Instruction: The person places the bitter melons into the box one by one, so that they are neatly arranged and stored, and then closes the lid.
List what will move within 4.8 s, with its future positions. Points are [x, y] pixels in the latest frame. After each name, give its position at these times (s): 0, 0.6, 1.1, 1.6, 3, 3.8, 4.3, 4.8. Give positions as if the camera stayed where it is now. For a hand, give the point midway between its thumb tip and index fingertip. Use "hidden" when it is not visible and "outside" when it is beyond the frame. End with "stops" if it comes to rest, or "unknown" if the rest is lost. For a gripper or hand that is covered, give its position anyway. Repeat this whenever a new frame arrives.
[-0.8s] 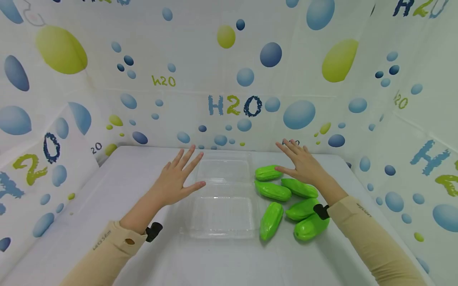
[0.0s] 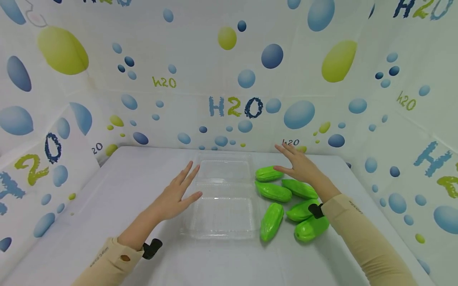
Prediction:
right hand: [270, 157] [268, 159] [268, 160] [266, 162] [265, 166] [266, 168] stops

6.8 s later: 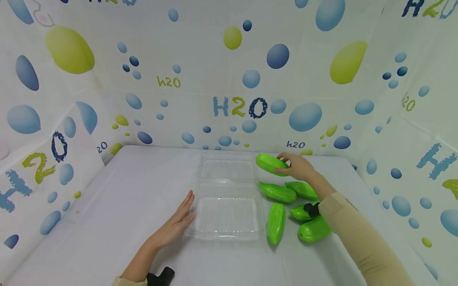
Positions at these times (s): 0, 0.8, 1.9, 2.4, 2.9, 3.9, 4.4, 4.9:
green bitter melon: [272, 164] [266, 165] [257, 172] [247, 179] [236, 184] [220, 199] [216, 204] [213, 208]
right hand: [269, 166] [261, 166] [250, 171] [239, 177] [228, 182] [212, 196] [209, 201] [206, 204]

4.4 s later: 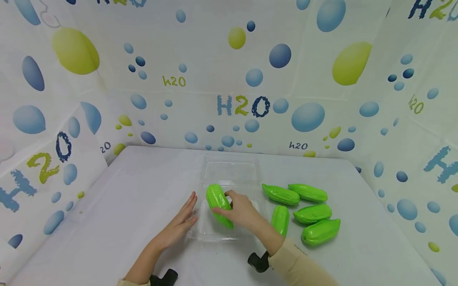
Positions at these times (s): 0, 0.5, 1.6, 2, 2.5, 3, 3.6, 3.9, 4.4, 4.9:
green bitter melon: [220, 206] [216, 210] [208, 214] stops
right hand: [212, 203] [209, 206] [202, 209] [201, 208] [205, 203] [213, 199] [222, 194] [232, 193] [258, 190] [280, 184]

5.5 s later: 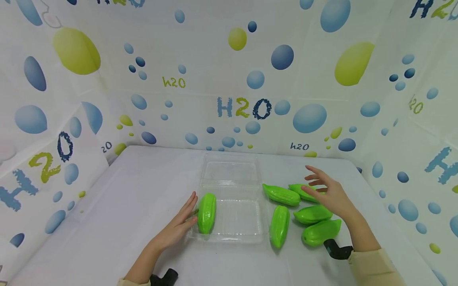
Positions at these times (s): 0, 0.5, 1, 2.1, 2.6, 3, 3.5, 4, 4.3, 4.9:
green bitter melon: [307, 192] [307, 192] [307, 192] [308, 192] [310, 191] [314, 189] [314, 186] [306, 186] [301, 185] [288, 186]
right hand: [298, 177] [302, 177] [308, 180] [307, 194] [309, 193] [312, 191] [315, 187] [308, 186] [302, 186] [290, 188]

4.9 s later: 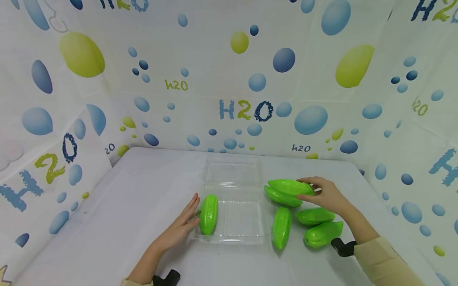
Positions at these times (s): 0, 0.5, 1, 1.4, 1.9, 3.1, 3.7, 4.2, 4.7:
green bitter melon: [291, 188] [277, 188] [261, 187] [252, 189] [245, 192] [240, 200] stops
right hand: [292, 189] [277, 189] [261, 188] [250, 189] [244, 192] [240, 201] [239, 204] [239, 204] [240, 199]

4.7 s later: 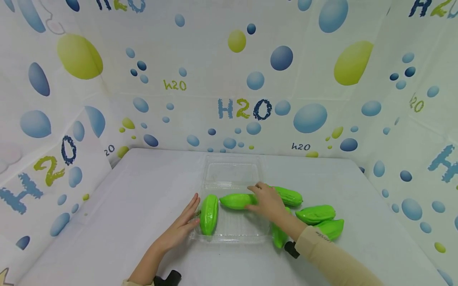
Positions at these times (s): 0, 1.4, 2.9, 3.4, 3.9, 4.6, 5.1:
green bitter melon: [287, 196] [287, 196] [287, 196] [281, 196] [281, 195] [285, 191] [287, 186]
right hand: [240, 198] [268, 176] [280, 187] [281, 193] [282, 197] [286, 192] [289, 187]

